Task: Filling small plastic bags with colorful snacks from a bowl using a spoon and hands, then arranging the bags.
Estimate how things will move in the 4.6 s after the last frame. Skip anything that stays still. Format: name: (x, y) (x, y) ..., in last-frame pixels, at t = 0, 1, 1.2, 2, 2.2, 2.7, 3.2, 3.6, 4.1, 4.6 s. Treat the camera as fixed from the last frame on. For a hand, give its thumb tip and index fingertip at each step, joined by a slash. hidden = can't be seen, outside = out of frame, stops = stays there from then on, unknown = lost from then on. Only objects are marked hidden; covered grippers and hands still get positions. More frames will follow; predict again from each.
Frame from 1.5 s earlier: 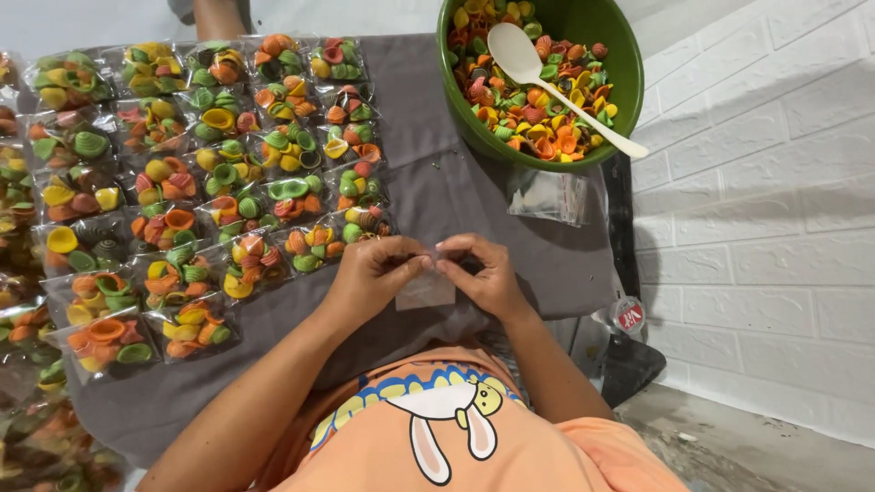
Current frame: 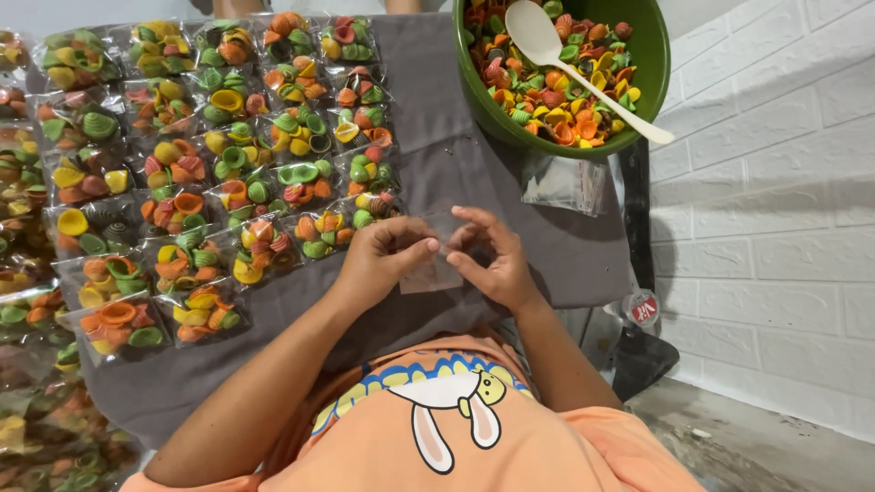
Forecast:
small clear plastic bag: (431, 260) (425, 239) (429, 234) (435, 240) (422, 236) (415, 222) stops
white plastic spoon: (565, 66) (565, 66) (565, 66) (565, 66) (565, 66) (571, 65) (591, 8) (588, 44) (583, 56) (609, 67)
left hand: (438, 246)/(433, 239) (444, 254)/(425, 216) (432, 241)/(424, 215) (403, 231)/(441, 214) (396, 223)/(439, 224) (384, 212)/(425, 221) (388, 209)/(427, 218) stops
right hand: (449, 256)/(454, 211) (435, 233)/(432, 231) (439, 235)/(436, 231) (430, 269)/(418, 254) (444, 288)/(427, 258) (611, 95)/(612, 83) (639, 24)/(642, 26) (639, 50)/(631, 38) (636, 64)/(628, 62) (673, 83)/(665, 68)

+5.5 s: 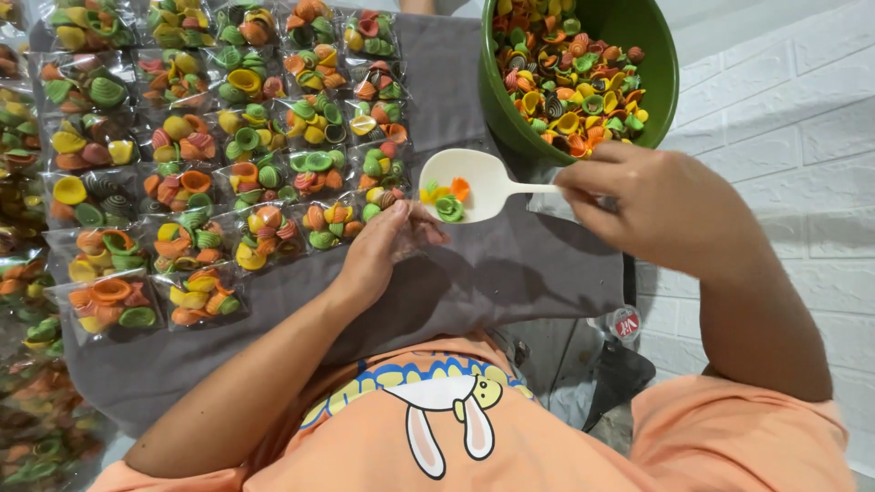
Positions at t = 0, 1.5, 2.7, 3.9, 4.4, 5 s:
small clear plastic bag: (421, 228) (446, 222) (437, 224) (438, 244) (423, 215) (418, 214)
white plastic spoon: (510, 187) (633, 115) (619, 116) (496, 202) (582, 131) (686, 90)
left hand: (399, 206)/(433, 220) (433, 260)/(450, 215) (439, 265)/(451, 220) (446, 278)/(459, 246) (435, 247)/(446, 200) (436, 247)/(449, 206)
right hand: (578, 202)/(567, 186) (693, 131)/(685, 123) (673, 138)/(668, 125) (561, 215)/(548, 194) (652, 159)/(645, 138) (735, 111)/(735, 110)

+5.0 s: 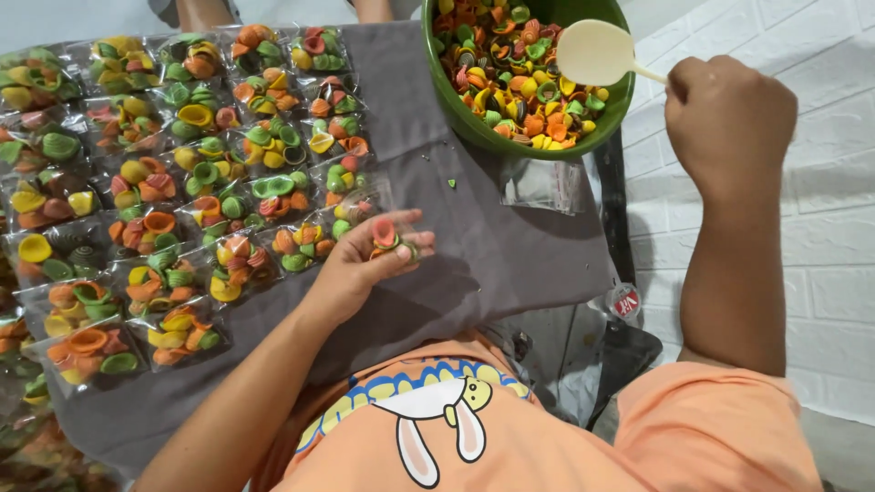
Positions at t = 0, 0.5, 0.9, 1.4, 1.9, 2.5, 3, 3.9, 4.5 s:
small clear plastic bag: (384, 225) (389, 225) (392, 222) (396, 232) (406, 246) (412, 246) (403, 238) (400, 233) (393, 230)
white plastic spoon: (632, 67) (561, 89) (559, 95) (577, 91) (500, 161) (476, 189) (472, 197) (457, 177) (587, 87)
left hand: (405, 256)/(415, 214) (403, 246)/(424, 222) (407, 251)/(404, 197) (409, 277)/(411, 206) (412, 293)/(426, 220) (413, 291)/(423, 223) (408, 267)/(413, 227) (403, 255)/(414, 216) (399, 242)/(416, 234)
right hand: (686, 81)/(686, 80) (611, 106)/(609, 93) (614, 109)/(612, 99) (633, 110)/(628, 102) (565, 173)/(556, 159) (548, 183)/(545, 173) (542, 201)/(536, 186) (528, 180)/(523, 165) (644, 101)/(644, 101)

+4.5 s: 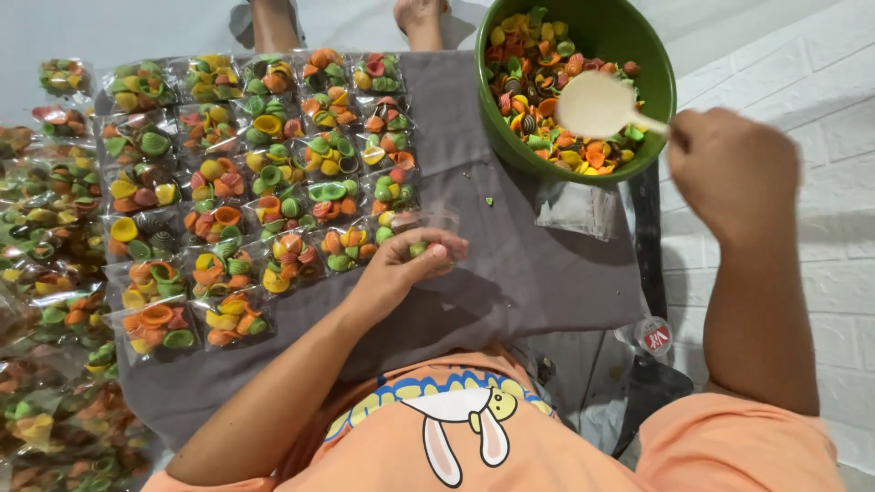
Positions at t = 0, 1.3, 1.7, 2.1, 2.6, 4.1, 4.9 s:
small clear plastic bag: (435, 239) (449, 243) (450, 239) (449, 240) (446, 244) (421, 217) (425, 215)
white plastic spoon: (632, 118) (619, 131) (626, 127) (604, 149) (531, 193) (578, 100) (578, 100)
left hand: (440, 251)/(455, 245) (450, 276)/(453, 244) (445, 271)/(451, 237) (447, 271)/(452, 240) (449, 268)/(452, 236) (425, 230)/(426, 212) (409, 215)/(411, 210)
right hand: (688, 133)/(688, 133) (672, 153)/(667, 144) (680, 148)/(674, 140) (666, 169)/(658, 156) (594, 199)/(596, 190) (429, 227)/(429, 206) (438, 218)/(439, 208)

